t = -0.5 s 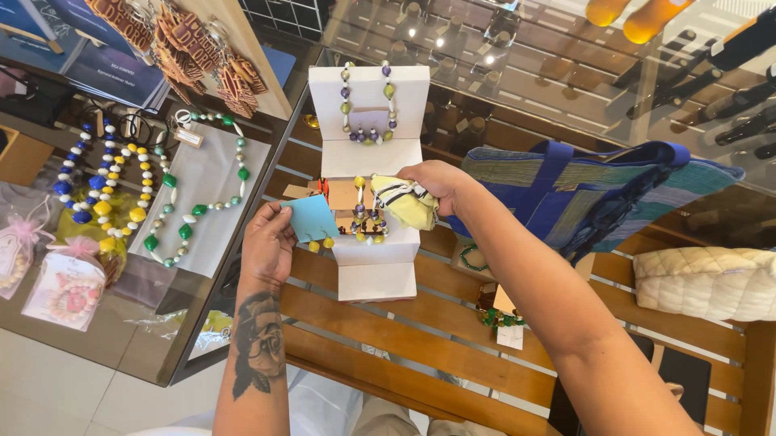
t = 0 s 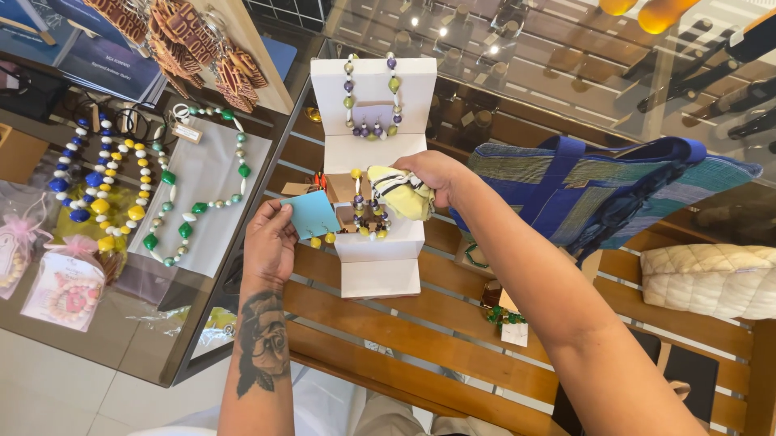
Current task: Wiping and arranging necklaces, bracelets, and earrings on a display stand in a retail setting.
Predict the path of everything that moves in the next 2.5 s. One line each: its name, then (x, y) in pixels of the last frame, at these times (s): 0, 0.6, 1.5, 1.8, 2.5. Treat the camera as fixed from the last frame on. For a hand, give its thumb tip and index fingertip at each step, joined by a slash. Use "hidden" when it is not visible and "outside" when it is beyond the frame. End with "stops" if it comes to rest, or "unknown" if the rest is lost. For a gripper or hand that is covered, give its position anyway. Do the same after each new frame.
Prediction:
blue card with yellow earrings: (312, 217) (304, 229) (482, 288) (491, 312) (478, 311)
yellow striped cloth: (400, 193) (421, 199) (521, 348) (514, 356) (518, 315)
left hand: (286, 206)/(289, 203) (278, 222)/(279, 219) (471, 289)/(472, 282) (483, 305)/(481, 295) (473, 308)/(481, 295)
right hand: (392, 168)/(385, 177) (412, 171)/(403, 180) (518, 307)/(504, 290) (513, 320)/(502, 324) (515, 316)/(521, 293)

